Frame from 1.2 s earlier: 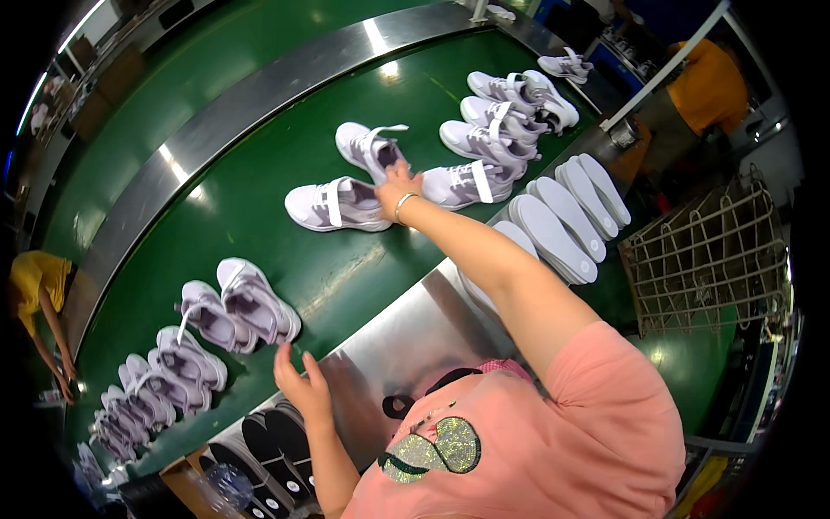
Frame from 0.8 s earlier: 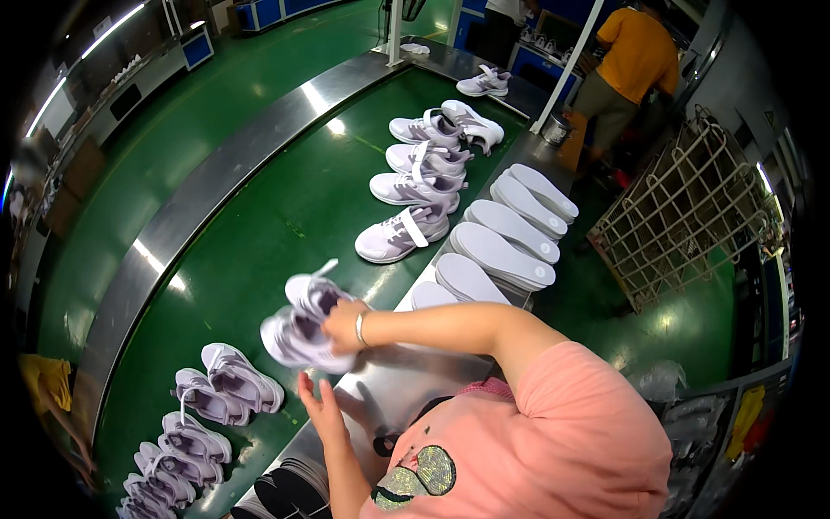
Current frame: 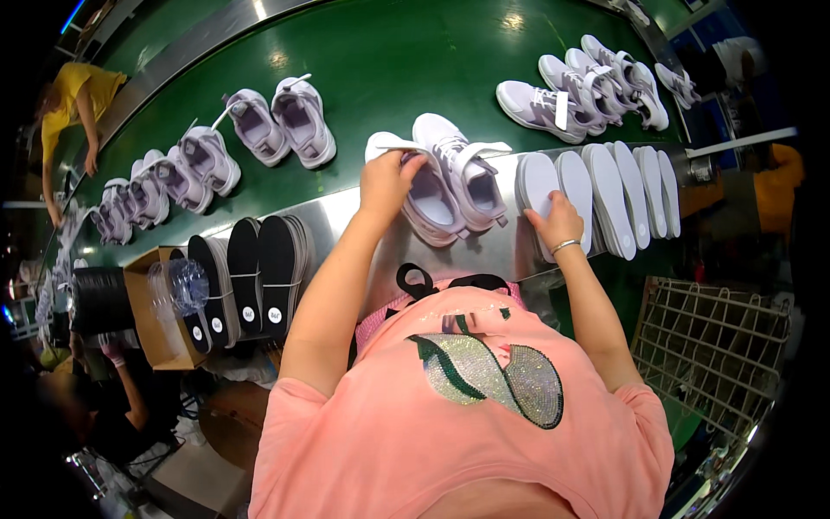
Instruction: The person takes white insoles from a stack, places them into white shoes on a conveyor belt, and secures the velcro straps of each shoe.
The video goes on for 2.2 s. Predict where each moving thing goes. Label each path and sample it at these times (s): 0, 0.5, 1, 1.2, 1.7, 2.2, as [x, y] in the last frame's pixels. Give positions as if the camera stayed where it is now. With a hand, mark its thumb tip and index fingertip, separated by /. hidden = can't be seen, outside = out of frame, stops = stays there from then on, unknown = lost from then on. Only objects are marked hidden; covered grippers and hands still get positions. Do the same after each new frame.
white and lilac velcro sneaker: [418, 192] [422, 200] [419, 200] [423, 199] [426, 197] [435, 197]
white insole: [538, 192] [474, 208] [438, 216] [441, 213] hidden hidden
left hand: [419, 162]/[412, 153] [416, 153]/[414, 162] [414, 159]/[411, 170] [417, 160]/[414, 169] [416, 159]/[419, 168] [425, 156]/[422, 164]
right hand: [531, 214]/[553, 198] [514, 235]/[521, 233] [463, 237]/[466, 219] [472, 235]/[473, 225] [449, 226]/[448, 221] [470, 233]/[467, 223]

